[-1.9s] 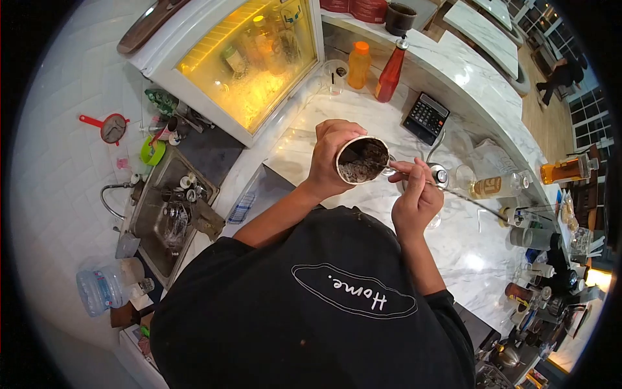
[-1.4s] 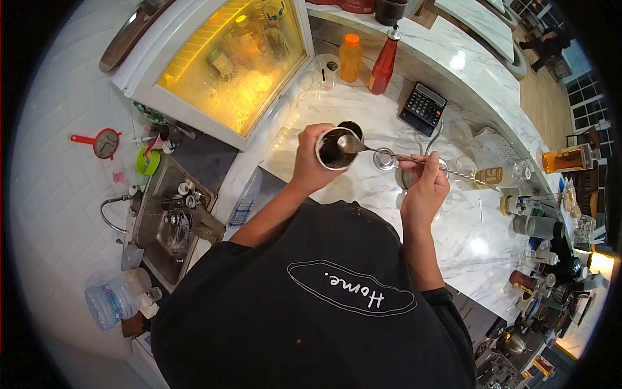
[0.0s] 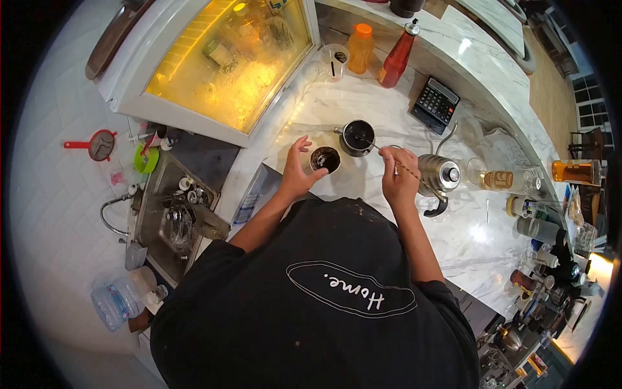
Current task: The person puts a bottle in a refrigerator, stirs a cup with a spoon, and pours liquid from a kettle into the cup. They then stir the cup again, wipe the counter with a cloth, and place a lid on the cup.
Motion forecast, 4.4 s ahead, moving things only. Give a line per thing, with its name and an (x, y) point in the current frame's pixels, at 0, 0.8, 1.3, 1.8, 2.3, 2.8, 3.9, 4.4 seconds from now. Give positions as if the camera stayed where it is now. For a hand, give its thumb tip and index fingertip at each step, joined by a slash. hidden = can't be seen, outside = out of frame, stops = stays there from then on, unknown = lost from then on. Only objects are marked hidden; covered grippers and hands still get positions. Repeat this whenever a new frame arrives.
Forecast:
long twisted bar spoon: (398, 163) (388, 170) (376, 175) (377, 174) (375, 175) (363, 171) (379, 177) (375, 177)
left hand: (327, 170)/(308, 138) (343, 128)/(340, 133) (345, 128)/(340, 132) (345, 129)/(339, 134) (344, 128)/(338, 133) (344, 128)/(339, 131) (344, 128)/(341, 130) (316, 145)/(322, 124)
right hand: (387, 151)/(383, 151) (375, 153)/(373, 150) (364, 152)/(365, 150) (367, 152)/(367, 149) (367, 156)/(366, 153) (353, 147)/(355, 146) (370, 158)/(369, 155) (367, 155)/(366, 152)

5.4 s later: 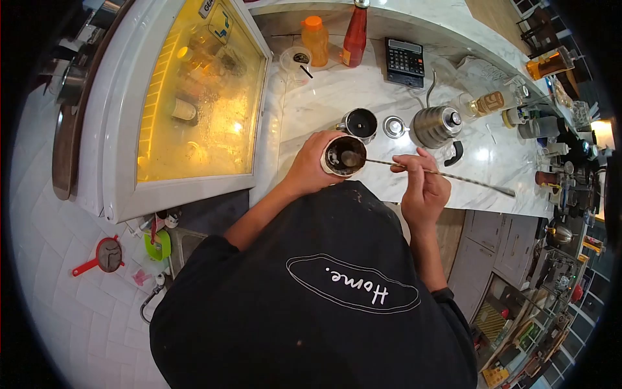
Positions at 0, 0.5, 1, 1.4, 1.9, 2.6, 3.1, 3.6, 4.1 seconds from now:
white paper cup with coffee grounds: (344, 157) (371, 119) (382, 71) (374, 71) stops
long twisted bar spoon: (430, 171) (458, 113) (426, 41) (395, 38) (388, 34) (390, 36) (395, 38) (392, 33) (389, 32)
left hand: (347, 175)/(342, 136) (375, 141)/(371, 99) (384, 89)/(380, 60) (378, 84)/(369, 61) (358, 95)/(351, 73) (343, 107)/(334, 89) (330, 125)/(324, 107) (329, 134)/(322, 116) (327, 134)/(321, 116)
right hand: (412, 158)/(399, 158) (440, 103)/(428, 110) (422, 38)/(419, 48) (392, 39)/(396, 44) (388, 39)/(388, 41) (382, 42)/(386, 48) (387, 41)/(396, 40) (386, 36)/(386, 38) (381, 39)/(381, 40)

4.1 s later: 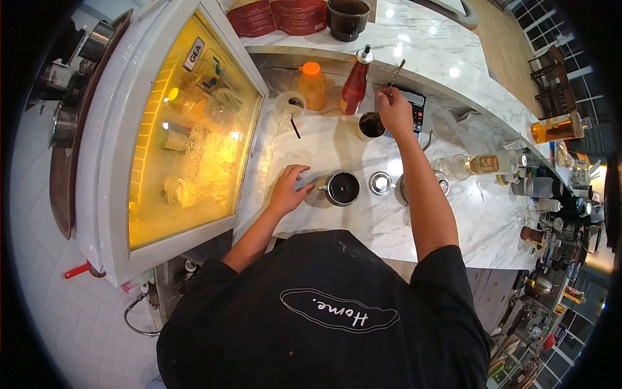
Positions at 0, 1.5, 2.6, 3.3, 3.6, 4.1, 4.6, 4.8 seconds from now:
small round steel lid: (380, 183) (380, 183) (362, 227) (382, 241) (382, 221) (395, 185) (403, 179) (400, 176)
left hand: (312, 187)/(308, 169) (314, 193)/(310, 173) (313, 222)/(312, 209) (322, 264)/(316, 253) (315, 257)/(306, 246) (326, 180)/(324, 180) (326, 187)/(326, 194) (325, 185)/(326, 191)
right hand: (381, 93)/(381, 93) (382, 105)/(395, 101) (349, 243)/(365, 225) (386, 253)/(387, 242) (387, 237)/(388, 223) (399, 201)/(400, 187) (408, 198)/(409, 182) (405, 193)/(407, 177)

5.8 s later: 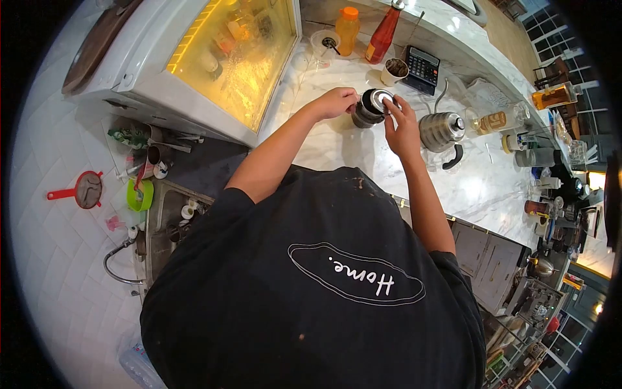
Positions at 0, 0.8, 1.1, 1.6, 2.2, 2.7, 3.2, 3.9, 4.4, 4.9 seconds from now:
steel gooseneck kettle: (440, 131) (440, 131) (440, 131) (440, 131) (440, 131) (439, 138) (432, 165) (389, 168) (389, 178) (403, 174)
left hand: (359, 97)/(356, 106) (357, 97)/(358, 104) (350, 97)/(351, 99) (349, 99)/(348, 96) (343, 144)/(342, 142) (359, 155)/(355, 151) (349, 182)/(345, 179) (311, 204)/(306, 200) (304, 209)/(301, 205) (315, 202)/(312, 197)
right hand: (387, 117)/(385, 99) (387, 121)/(376, 101) (387, 120)/(376, 101) (388, 120)/(378, 98) (459, 148)/(472, 147) (454, 150)/(451, 163) (454, 177)/(457, 190) (411, 175)/(418, 188) (410, 187)/(413, 202) (415, 189)/(409, 204)

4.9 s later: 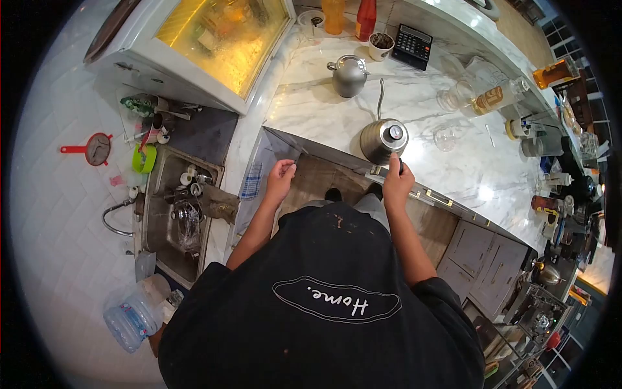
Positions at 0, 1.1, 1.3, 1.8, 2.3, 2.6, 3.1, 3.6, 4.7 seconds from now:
steel gooseneck kettle: (384, 141) (371, 117) stops
clear plastic dome lid: (448, 138) (448, 138) (446, 138) (474, 155) (488, 155) (488, 146) (486, 156) (472, 152) (348, 31)
ribbed clear drinking glass: (455, 96) (455, 96) (455, 96) (455, 96) (462, 94) (459, 95) (461, 119) (458, 127) (279, 83)
left hand: (294, 166)/(294, 162) (302, 157)/(302, 152) (334, 143)/(332, 137) (440, 138)/(436, 128) (472, 112)/(462, 81) (472, 107)/(468, 79) (475, 132)/(473, 106) (476, 143)/(471, 105) (285, 87)/(264, 60)
right hand: (394, 155)/(388, 171) (431, 140)/(439, 141) (437, 141)/(452, 131) (464, 162)/(475, 146) (479, 163)/(488, 149) (479, 156)/(488, 142) (479, 163)/(489, 150) (466, 158)/(478, 143) (335, 35)/(355, 26)

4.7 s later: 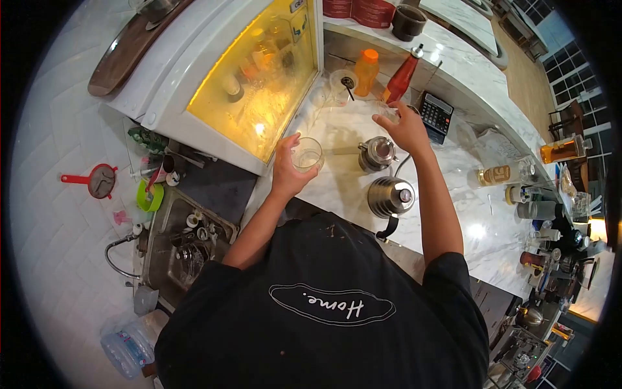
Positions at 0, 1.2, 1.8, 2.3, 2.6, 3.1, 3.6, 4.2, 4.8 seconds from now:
long twisted bar spoon: (429, 80) (429, 80) (429, 80) (429, 80) (429, 80) (429, 80) (429, 80) (421, 100) (464, 137)
small round steel lid: (380, 150) (380, 150) (378, 149) (436, 181) (415, 188) (417, 183) stops
clear plastic dome lid: (387, 114) (364, 116) stops
left hand: (316, 166)/(298, 134) (313, 168)/(298, 137) (331, 170)/(331, 150) (351, 175)/(352, 152) (363, 190)/(364, 166) (370, 198)/(359, 168) (369, 167)/(361, 136) (365, 154)/(364, 135) (366, 148)/(365, 139)
right hand: (374, 118)/(392, 106) (373, 124)/(381, 107) (375, 163)/(379, 134) (425, 186)/(438, 170) (411, 196)/(420, 180) (415, 190)/(421, 174) (430, 107)/(436, 105) (419, 96)/(421, 99) (473, 140)/(462, 136)

